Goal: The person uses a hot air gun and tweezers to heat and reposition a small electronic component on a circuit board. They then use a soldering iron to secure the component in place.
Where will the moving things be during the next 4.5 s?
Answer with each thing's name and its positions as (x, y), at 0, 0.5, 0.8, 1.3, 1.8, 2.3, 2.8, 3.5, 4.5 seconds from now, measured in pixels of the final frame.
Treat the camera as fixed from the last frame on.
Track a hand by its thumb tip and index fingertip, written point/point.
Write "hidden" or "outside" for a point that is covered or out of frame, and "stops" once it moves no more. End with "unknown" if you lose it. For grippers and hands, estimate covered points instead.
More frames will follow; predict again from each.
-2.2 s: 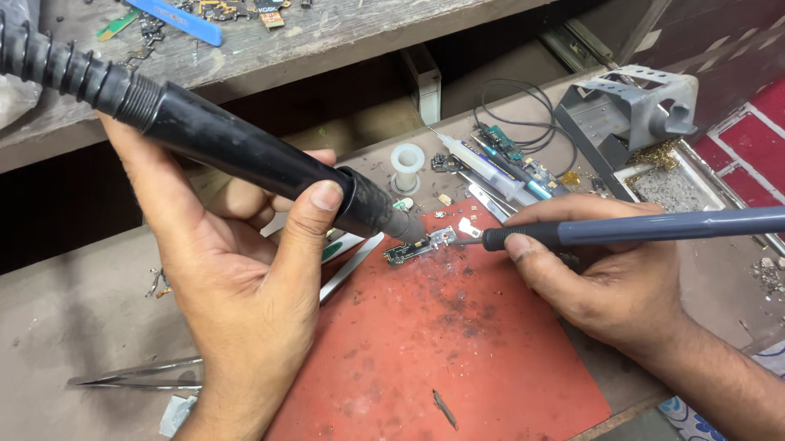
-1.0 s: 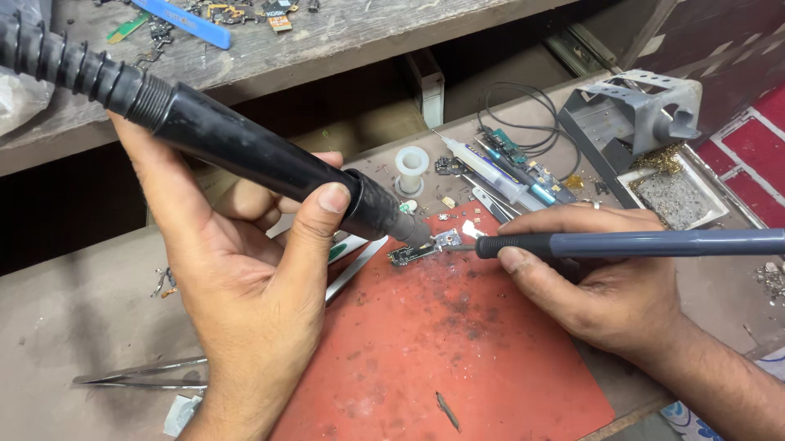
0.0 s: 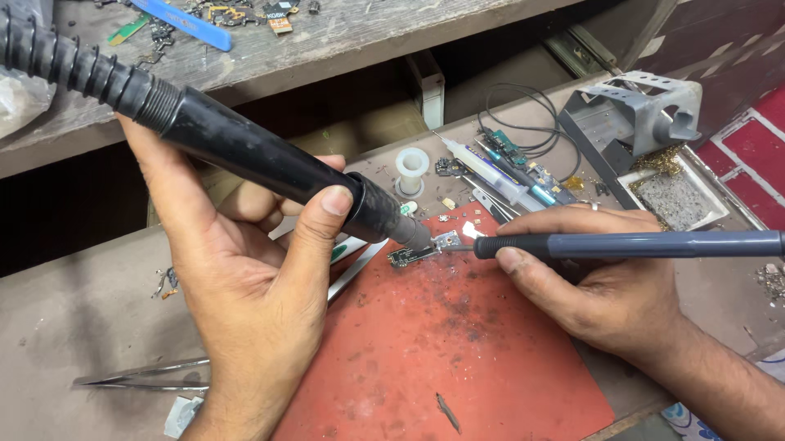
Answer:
blue-grey soldering iron: (617, 246) (620, 245) (618, 246) (622, 247) (618, 247) (641, 247) (637, 237) (640, 239) (653, 228)
left hand: (334, 192)/(132, 105) (337, 189)/(127, 99) (335, 192)/(132, 105) (341, 190)/(124, 97) (340, 191)/(124, 97) (340, 189)/(120, 95) (342, 192)/(124, 95) (343, 193)/(123, 91) (334, 190)/(111, 107)
right hand: (512, 255)/(507, 234) (514, 257)/(507, 236) (512, 256)/(507, 239) (516, 256)/(510, 237) (512, 256)/(510, 235) (532, 242)/(522, 225) (530, 235)/(526, 218) (532, 237)/(530, 221) (541, 222)/(535, 203)

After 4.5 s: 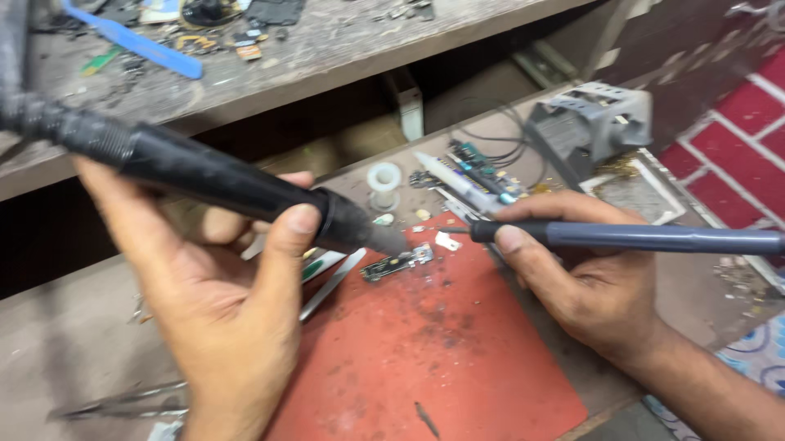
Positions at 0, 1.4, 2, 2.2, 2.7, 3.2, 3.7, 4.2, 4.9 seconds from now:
black hot air gun: (227, 185) (319, 105) (351, 71) (350, 72) (278, 137) (251, 150) (227, 163) (212, 182) (226, 183)
blue-grey soldering iron: (616, 236) (741, 117) (730, 140) stops
curved metal tweezers: hidden (568, 242) (568, 242) (568, 242) (568, 242) (554, 136) (531, 156) (492, 185) (503, 188)
left hand: (305, 215)/(82, 146) (388, 124)/(250, 66) (445, 100)/(234, 9) (444, 100)/(217, 10) (361, 163)/(134, 75) (339, 182)/(98, 108) (326, 198)/(87, 107) (303, 222)/(82, 151) (312, 220)/(90, 137)
right hand: (508, 236)/(502, 218) (624, 118)/(624, 124) (634, 174)/(657, 213) (631, 204)/(660, 244) (511, 264)/(541, 261) (547, 179)/(549, 177) (511, 179)/(511, 159) (474, 213)/(471, 192) (482, 213)/(480, 192)

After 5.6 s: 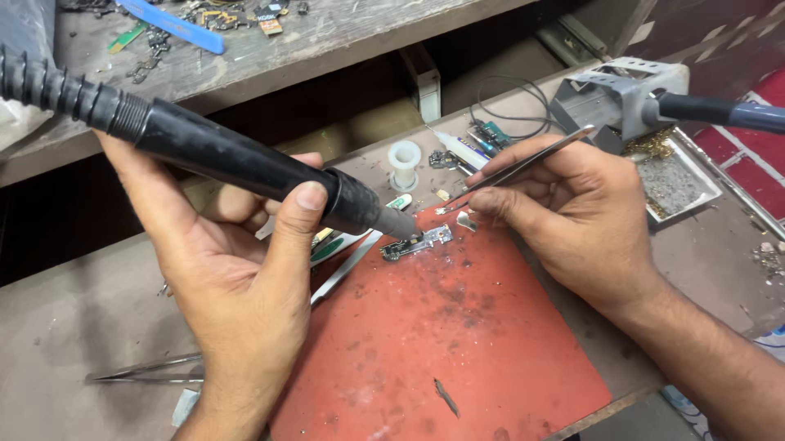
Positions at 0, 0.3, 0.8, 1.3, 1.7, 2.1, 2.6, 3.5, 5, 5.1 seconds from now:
curved metal tweezers: (520, 164) (527, 165) (518, 172) (514, 179) (507, 181) (505, 182) (506, 181) stops
tiny electronic component: (439, 211) (441, 211) (441, 224) (440, 232) stops
left hand: (312, 193)/(104, 124) (303, 191)/(96, 136) (305, 176)/(95, 126) (312, 190)/(93, 136) (305, 200)/(102, 147) (306, 191)/(92, 133) (308, 186)/(89, 132) (311, 185)/(95, 126) (312, 192)/(95, 132) (312, 193)/(94, 130)
right hand: (488, 193)/(488, 170) (489, 192)/(490, 165) (486, 201)/(485, 175) (483, 207)/(479, 187) (476, 211)/(474, 191) (474, 215)/(473, 194) (477, 214)/(475, 191) (476, 213)/(476, 196) stops

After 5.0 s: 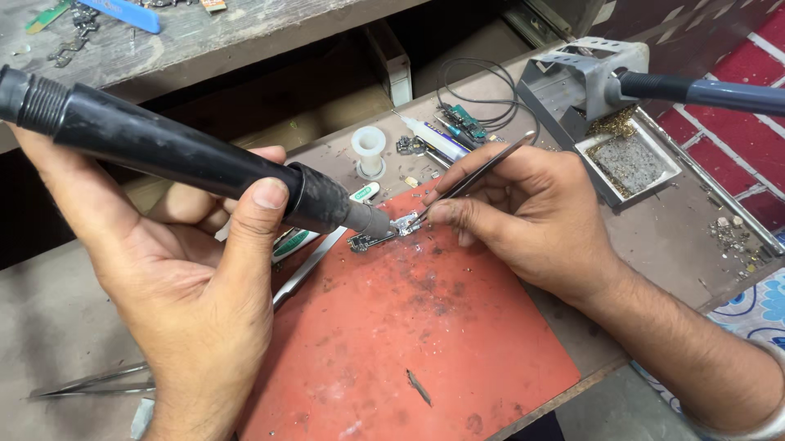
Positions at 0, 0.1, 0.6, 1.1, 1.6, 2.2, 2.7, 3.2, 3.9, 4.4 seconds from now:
curved metal tweezers: (478, 174) (478, 174) (502, 147) (519, 130) (499, 145) (495, 148) (498, 145) (500, 152) (479, 171) (477, 175)
right hand: (444, 207)/(442, 189) (445, 208)/(443, 190) (464, 180)/(468, 159) (478, 157)/(485, 135) (471, 169)/(473, 150) (463, 171)/(466, 152) (466, 168)/(471, 151) (465, 181)/(469, 163) (452, 203)/(453, 182) (451, 208)/(452, 187)

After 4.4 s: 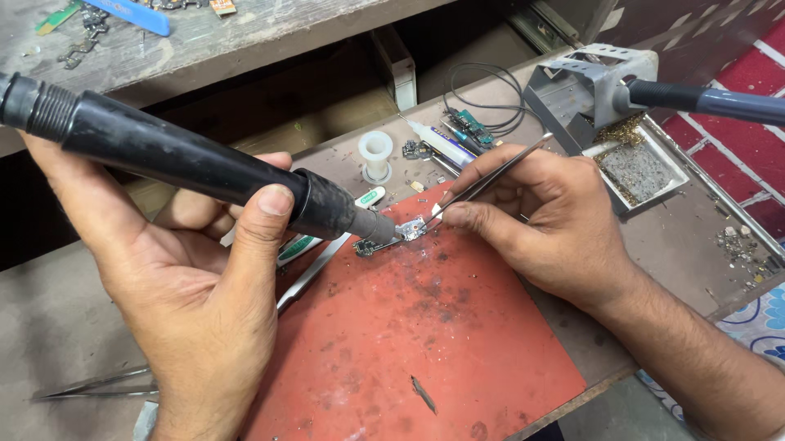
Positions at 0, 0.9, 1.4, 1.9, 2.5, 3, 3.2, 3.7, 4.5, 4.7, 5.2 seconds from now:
black hot air gun: (200, 163) (204, 162) (216, 167) (215, 166) (181, 158) (186, 159) stops
curved metal tweezers: (487, 179) (485, 179) (484, 180) (485, 179) (509, 172) (501, 178) (499, 180) (502, 184) (503, 183) (503, 183) (516, 200)
tiny electronic component: (416, 232) (414, 233) (413, 232) (414, 233) (439, 242) (439, 242) hidden hidden hidden hidden hidden
left hand: (274, 188)/(34, 121) (283, 193)/(38, 126) (298, 202)/(54, 132) (290, 187)/(35, 124) (262, 179)/(3, 132) (267, 184)/(5, 128) (266, 180)/outside (264, 180)/(4, 126) (269, 191)/(18, 135) (273, 186)/(22, 130) (267, 191)/(25, 132)
right hand: (460, 212)/(462, 191) (457, 211)/(456, 191) (457, 212)/(456, 191) (458, 213)/(457, 190) (473, 202)/(479, 188) (470, 208)/(471, 191) (467, 210)/(469, 198) (470, 211)/(472, 196) (462, 208)/(472, 198) (463, 209)/(470, 197) (472, 223)/(480, 211)

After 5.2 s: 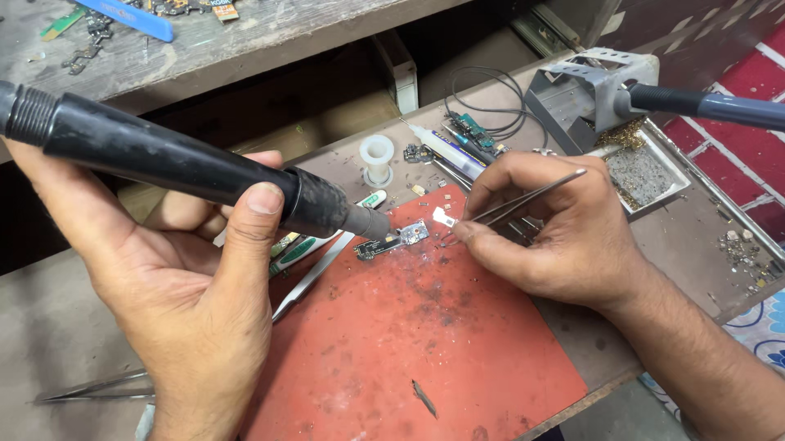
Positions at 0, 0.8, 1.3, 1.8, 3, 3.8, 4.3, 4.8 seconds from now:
black hot air gun: (188, 165) (181, 161) (187, 163) (175, 160) (188, 166) (189, 167) (199, 164) (228, 158)
curved metal tweezers: (515, 203) (497, 167) (520, 159) (497, 180) (493, 187) (494, 183) (497, 176) (500, 167)
left hand: (266, 195)/(25, 137) (261, 190)/(20, 141) (267, 193)/(9, 128) (254, 184)/outside (264, 192)/(14, 129) (264, 192)/(8, 125) (274, 197)/(26, 130) (311, 189)/(69, 110)
right hand: (470, 226)/(479, 215) (487, 197)/(480, 165) (499, 186)/(475, 170) (485, 213)/(464, 206) (474, 217)/(469, 205) (475, 210)/(465, 199) (478, 204)/(468, 196) (475, 204)/(467, 193)

